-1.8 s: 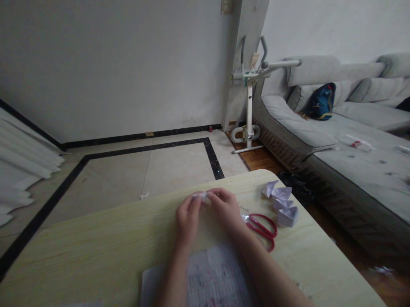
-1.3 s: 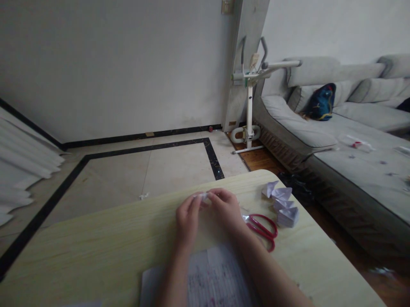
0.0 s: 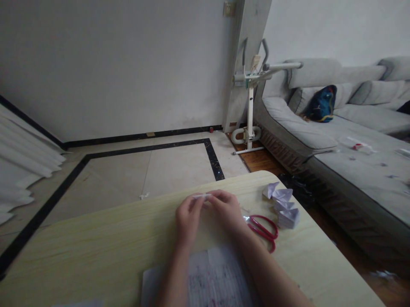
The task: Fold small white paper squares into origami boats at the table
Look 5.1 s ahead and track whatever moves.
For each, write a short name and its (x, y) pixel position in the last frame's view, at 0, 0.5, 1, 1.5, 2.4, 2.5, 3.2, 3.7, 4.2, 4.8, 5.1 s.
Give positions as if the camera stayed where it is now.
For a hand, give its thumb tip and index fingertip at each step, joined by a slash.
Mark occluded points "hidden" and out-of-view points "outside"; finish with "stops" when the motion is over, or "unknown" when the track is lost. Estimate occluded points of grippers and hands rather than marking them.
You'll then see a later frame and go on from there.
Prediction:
left hand: (203, 196)/(205, 197) (202, 195)/(203, 197) (205, 197)/(205, 193) (207, 198)/(208, 196) (209, 200)/(212, 205) (209, 200)/(211, 207) (210, 201)/(209, 200) (208, 202)/(209, 208) (208, 202)/(209, 210) (208, 204)/(206, 215) (209, 206)/(210, 214)
right hand: (208, 196)/(206, 197) (208, 197)/(206, 200) (208, 196)/(208, 199) (210, 195)/(208, 197) (213, 194)/(217, 201) (213, 194)/(217, 202) (213, 192)/(213, 199) (209, 197)/(211, 205) (210, 197)/(211, 205) (209, 202)/(209, 208) (210, 203)/(211, 209)

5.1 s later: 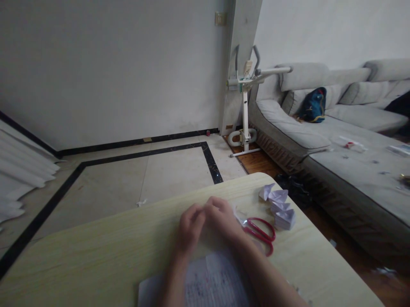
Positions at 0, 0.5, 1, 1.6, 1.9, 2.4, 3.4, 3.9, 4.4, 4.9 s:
small folded white paper: (204, 209) (207, 203) (205, 202) (205, 203) (203, 204) (201, 205) (209, 203) (211, 201) (205, 207) (207, 206)

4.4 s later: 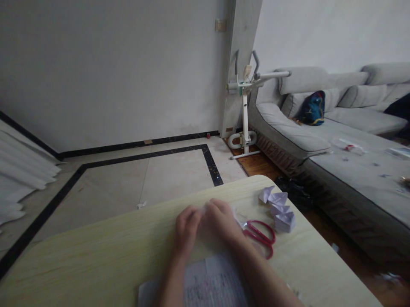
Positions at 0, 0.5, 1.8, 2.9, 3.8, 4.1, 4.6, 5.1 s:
small folded white paper: (204, 209) (207, 208) (205, 207) (201, 202) (201, 204) (201, 205) (200, 207) (199, 202)
left hand: (201, 210)/(200, 222) (204, 210)/(203, 222) (207, 209)/(207, 202) (200, 205)/(204, 202) (196, 205)/(200, 199) (196, 205)/(200, 200) (196, 205)/(200, 204) (199, 205)/(197, 198)
right hand: (208, 204)/(211, 215) (210, 203)/(214, 213) (210, 203)/(212, 211) (204, 203)/(199, 204) (204, 205)/(202, 201) (202, 206)/(203, 204) stops

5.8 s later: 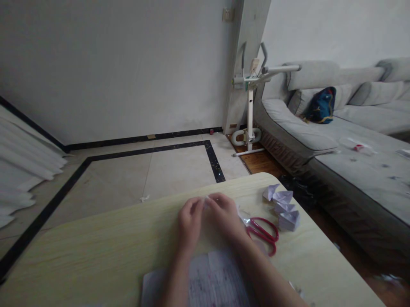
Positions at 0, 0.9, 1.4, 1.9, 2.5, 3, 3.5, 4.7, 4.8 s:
left hand: (202, 199)/(204, 201) (210, 203)/(210, 205) (212, 205)/(212, 206) (207, 202)/(210, 204) (201, 198)/(203, 203) (201, 199)/(203, 205) (202, 199)/(203, 199) stops
right hand: (207, 199)/(205, 202) (211, 198)/(210, 202) (213, 196)/(214, 202) (209, 198)/(209, 199) (204, 203)/(202, 205) (205, 203)/(203, 208) (207, 201)/(206, 205) (209, 197)/(208, 198) (208, 197)/(207, 198)

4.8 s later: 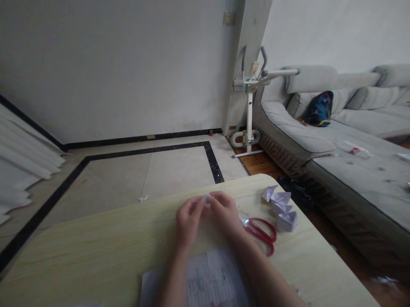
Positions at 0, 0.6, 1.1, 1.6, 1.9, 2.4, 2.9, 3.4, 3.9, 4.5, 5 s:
small folded white paper: (207, 199) (203, 200) (206, 199) (206, 202) (207, 202) (206, 202) (205, 202) (202, 201) (198, 197) stops
left hand: (204, 199)/(205, 199) (199, 198)/(195, 195) (203, 199)/(204, 200) (203, 200)/(205, 202) (203, 200)/(205, 203) (203, 200)/(204, 202) (202, 200)/(204, 202) (198, 198)/(200, 199) (191, 195)/(192, 197) (196, 197)/(196, 195) (200, 199)/(200, 197)

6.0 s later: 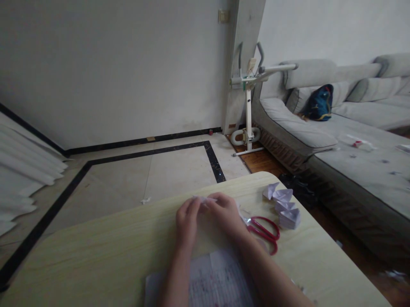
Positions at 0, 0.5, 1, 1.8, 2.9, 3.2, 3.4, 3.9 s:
left hand: (200, 199)/(203, 203) (202, 200)/(204, 207) (201, 200)/(203, 206) (205, 200)/(205, 207) (204, 199)/(200, 190) (201, 198)/(199, 192) (202, 199)/(200, 196) (206, 201)/(207, 203)
right hand: (206, 200)/(205, 204) (207, 200)/(206, 202) (206, 202)/(204, 207) (209, 199)/(209, 194) (207, 200)/(206, 195) (207, 202)/(208, 191) (206, 200)/(204, 198) (210, 199)/(209, 203)

